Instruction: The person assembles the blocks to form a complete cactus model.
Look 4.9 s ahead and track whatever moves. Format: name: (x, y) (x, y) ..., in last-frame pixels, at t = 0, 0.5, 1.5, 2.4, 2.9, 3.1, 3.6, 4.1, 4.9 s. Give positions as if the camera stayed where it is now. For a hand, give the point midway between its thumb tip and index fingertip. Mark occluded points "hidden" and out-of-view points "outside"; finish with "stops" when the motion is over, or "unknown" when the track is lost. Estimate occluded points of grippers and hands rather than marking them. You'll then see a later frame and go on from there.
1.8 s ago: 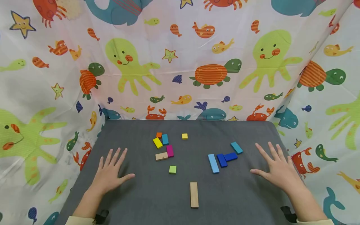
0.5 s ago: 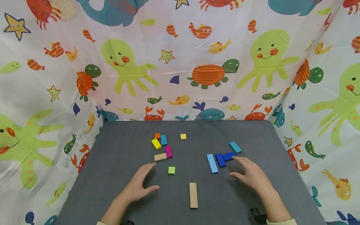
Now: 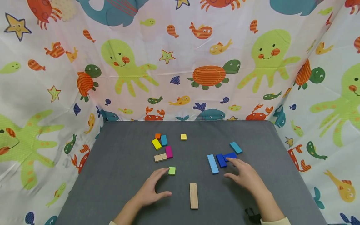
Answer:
long light blue block: (213, 164) (213, 164) (213, 164) (212, 164) (210, 164) (208, 163) (201, 165) (195, 168) (193, 172)
dark blue block: (221, 161) (221, 161) (220, 157) (219, 150) stops
left hand: (172, 179) (187, 188) (195, 194) (196, 193) (196, 199) stops
right hand: (226, 166) (221, 167) (215, 167) (213, 162) (209, 162) (208, 161) (201, 163) (196, 168) (194, 172)

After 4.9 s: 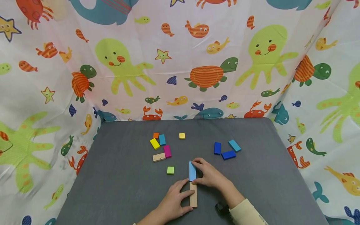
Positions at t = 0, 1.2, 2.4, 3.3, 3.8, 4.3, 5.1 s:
left hand: (196, 199) (196, 198) (195, 184) (195, 183) (194, 183) (178, 168) (177, 167)

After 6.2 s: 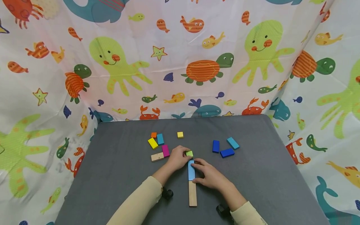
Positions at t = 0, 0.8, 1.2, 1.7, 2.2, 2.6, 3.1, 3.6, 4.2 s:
left hand: (192, 154) (192, 154) (189, 159) (191, 175) (193, 178) stops
right hand: (193, 171) (193, 171) (193, 171) (193, 171) (193, 171) (194, 169) (210, 156) (226, 151) (230, 153)

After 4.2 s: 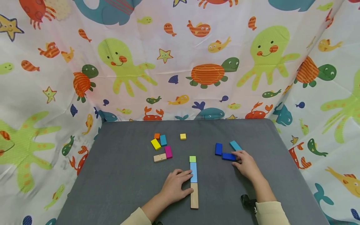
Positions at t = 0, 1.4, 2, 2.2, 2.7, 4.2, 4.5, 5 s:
dark blue block: (229, 157) (215, 164) (209, 167) (206, 168) (204, 169) stops
right hand: (232, 157) (219, 165) (213, 167) (211, 168) (208, 168) (219, 151) (221, 148) (220, 148)

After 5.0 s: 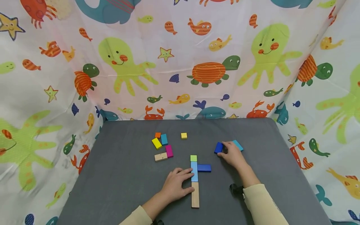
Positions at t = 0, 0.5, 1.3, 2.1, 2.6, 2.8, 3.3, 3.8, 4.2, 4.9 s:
dark blue block: (219, 148) (216, 150) (211, 154) (208, 157) stops
right hand: (221, 147) (218, 148) (212, 153) (209, 156) (208, 157) (209, 157) (209, 156) (209, 154) (217, 147) (236, 142)

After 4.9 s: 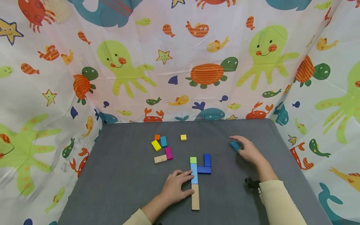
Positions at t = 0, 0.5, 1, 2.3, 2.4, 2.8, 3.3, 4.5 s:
teal block: (236, 146) (236, 147) (236, 147) (218, 145) (216, 145) (211, 145) (208, 146) (207, 149)
right hand: (235, 143) (239, 146) (237, 145) (218, 145) (217, 145) (212, 144) (209, 145) (208, 147)

